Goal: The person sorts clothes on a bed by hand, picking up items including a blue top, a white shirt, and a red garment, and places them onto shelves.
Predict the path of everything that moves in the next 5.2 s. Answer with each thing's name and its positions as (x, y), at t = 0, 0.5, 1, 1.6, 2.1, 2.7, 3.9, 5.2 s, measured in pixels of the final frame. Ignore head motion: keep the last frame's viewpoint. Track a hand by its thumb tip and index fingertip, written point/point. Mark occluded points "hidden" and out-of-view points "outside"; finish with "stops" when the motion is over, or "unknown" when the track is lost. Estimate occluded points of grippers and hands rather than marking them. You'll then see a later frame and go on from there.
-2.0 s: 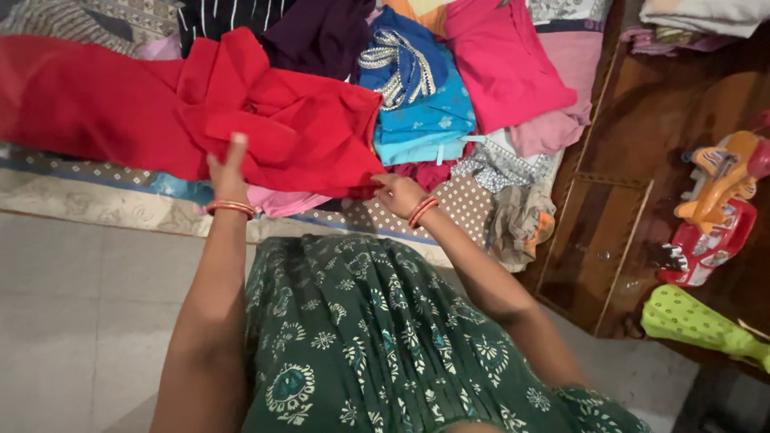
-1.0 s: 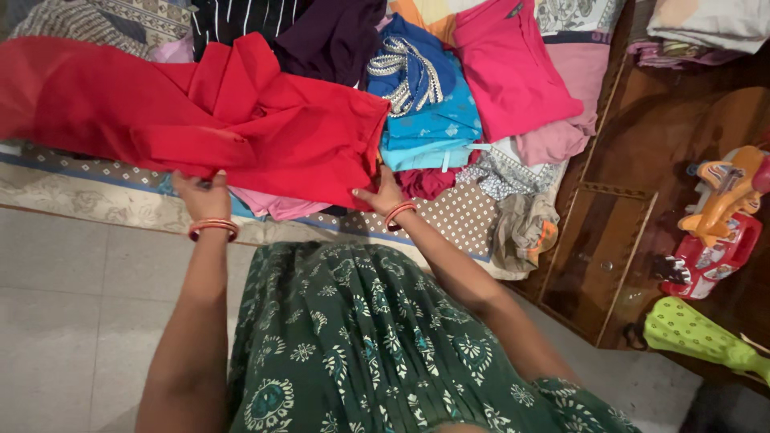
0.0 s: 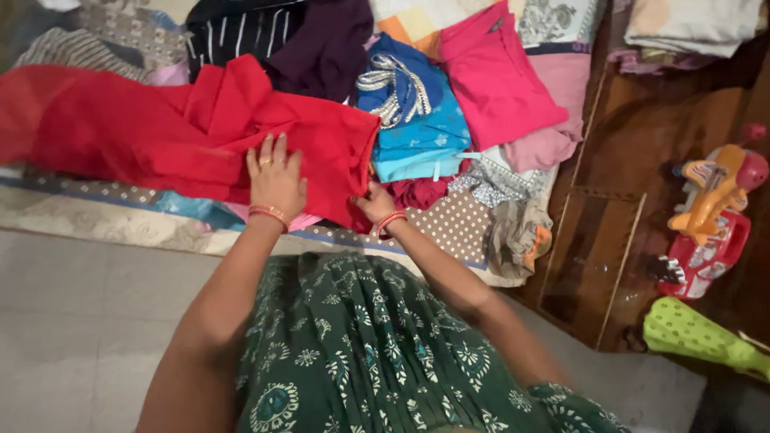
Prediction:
red garment with pink lace trim: (199, 135) (235, 141) (315, 126) (328, 144) (319, 146) (330, 142) (321, 135) (333, 161)
left hand: (305, 183)/(297, 153) (327, 148)/(332, 108) (417, 110)/(422, 75) (301, 177)/(292, 160) (225, 149)/(190, 128) (243, 138)/(230, 102) (233, 158)/(224, 151) (217, 178)/(210, 171)
right hand: (353, 198)/(359, 186) (362, 202)/(369, 189) (466, 176)/(470, 158) (444, 175)/(446, 164) (390, 196)/(388, 185) (336, 212)/(338, 201) (269, 188)/(270, 174) (426, 208)/(434, 202)

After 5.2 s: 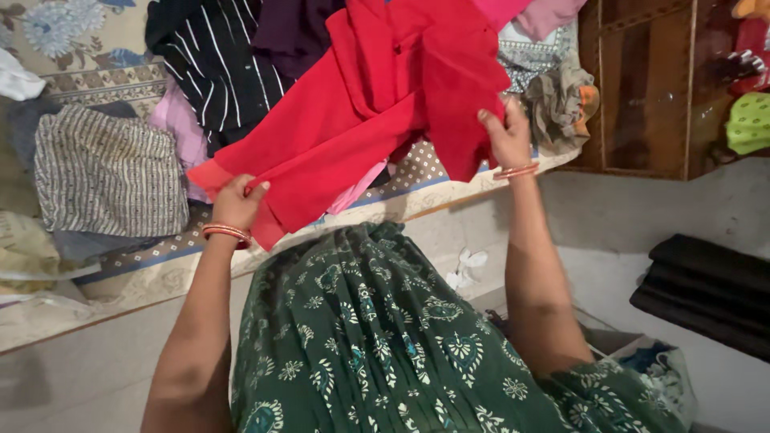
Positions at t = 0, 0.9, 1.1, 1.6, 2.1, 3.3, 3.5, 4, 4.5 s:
red garment with pink lace trim: (367, 114) (368, 103) (369, 97) (355, 106) (353, 109) (345, 110) (345, 111) (346, 112) (341, 118)
left hand: (268, 185)/(255, 183) (311, 159)/(298, 149) (347, 139)/(320, 110) (347, 144)/(320, 121) (351, 157)/(351, 150) (371, 187)/(368, 165) (372, 183)/(367, 162) (367, 172)/(357, 162) (367, 178)/(355, 161)
right hand: (480, 116)/(484, 107) (398, 151)/(395, 133) (427, 141)/(421, 125) (417, 91)/(411, 69) (447, 64)/(441, 57) (324, 167)/(313, 163) (349, 137)/(338, 128) (318, 152)/(294, 151) (304, 190)/(294, 199)

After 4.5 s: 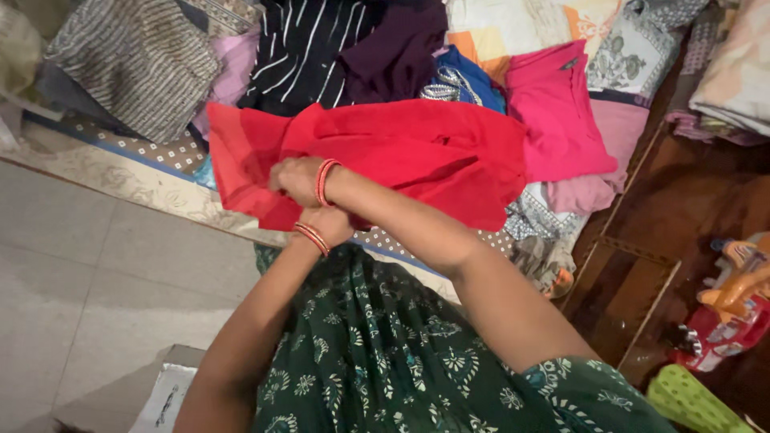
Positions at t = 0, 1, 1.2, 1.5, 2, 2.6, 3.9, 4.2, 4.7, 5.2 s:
red garment with pink lace trim: (367, 156) (374, 163) (372, 163) (372, 165) (370, 162) (369, 163) (372, 165) (384, 160) (393, 153) (407, 153)
left hand: (352, 218)/(352, 197) (304, 191)/(302, 160) (298, 186)/(295, 163) (290, 185)/(294, 164) (260, 155)/(261, 153) (300, 201)/(283, 178) (270, 170)/(261, 160) (301, 175)/(299, 163) (444, 193)/(445, 184) (500, 177)/(514, 166)
right hand: (293, 188)/(279, 189) (469, 186)/(493, 160) (471, 187)/(494, 160) (471, 187)/(493, 160) (471, 187)/(492, 160) (471, 188)/(491, 160) (473, 187)/(493, 159) (495, 188)/(521, 172) (498, 205)/(509, 196) (523, 218)/(526, 211)

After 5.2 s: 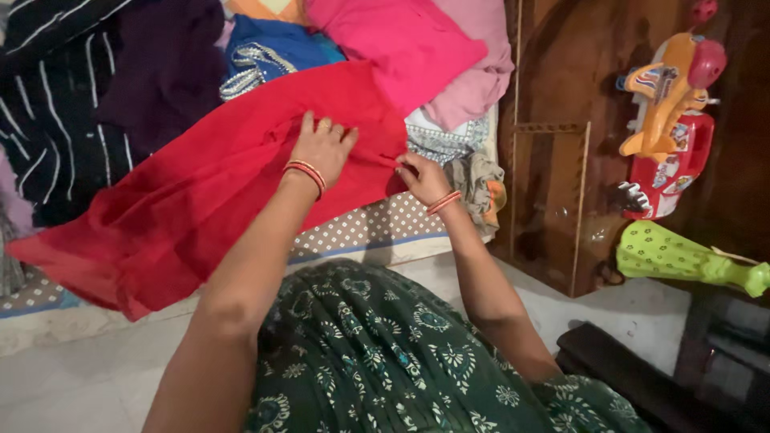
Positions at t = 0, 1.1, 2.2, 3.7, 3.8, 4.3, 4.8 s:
red garment with pink lace trim: (229, 180) (219, 184) (139, 257) (125, 247) (122, 256) (113, 318) (279, 380)
left hand: (341, 148)/(352, 126) (321, 176)/(313, 141) (190, 245)/(186, 228) (108, 302)/(70, 279) (103, 302)/(57, 275) (117, 321)/(67, 236) (244, 355)/(238, 343)
right hand: (399, 170)/(399, 161) (393, 134)/(404, 130) (230, 290)/(194, 253) (203, 229)/(205, 209) (202, 238)/(203, 201) (160, 350)/(129, 329) (323, 427)/(314, 423)

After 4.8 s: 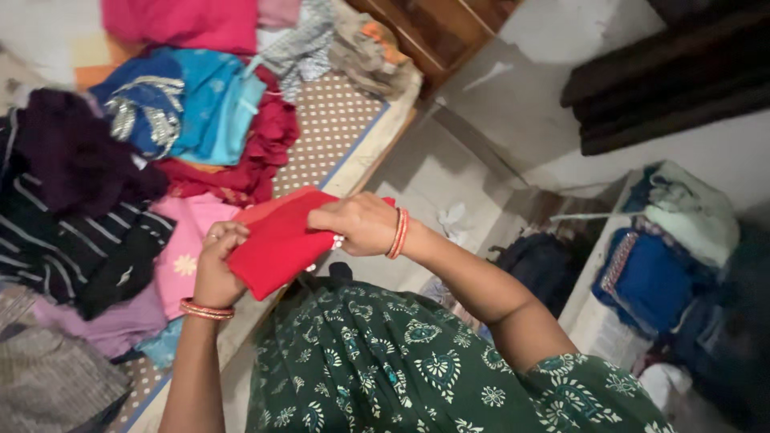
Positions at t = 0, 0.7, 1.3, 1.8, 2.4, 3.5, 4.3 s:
red garment with pink lace trim: (285, 238) (460, 247) (499, 263) (538, 307) (552, 325) (590, 309) (626, 268)
left hand: (261, 255)/(247, 248) (432, 245)/(442, 226) (475, 258)/(494, 246) (511, 285)/(523, 284) (565, 302)/(580, 308) (592, 290)/(593, 284) (627, 242)/(628, 240)
right hand: (337, 235)/(315, 226) (492, 269)/(498, 242) (524, 291)/(539, 271) (565, 338)/(582, 324) (558, 349)/(579, 348) (593, 353)/(605, 335) (627, 297)/(642, 296)

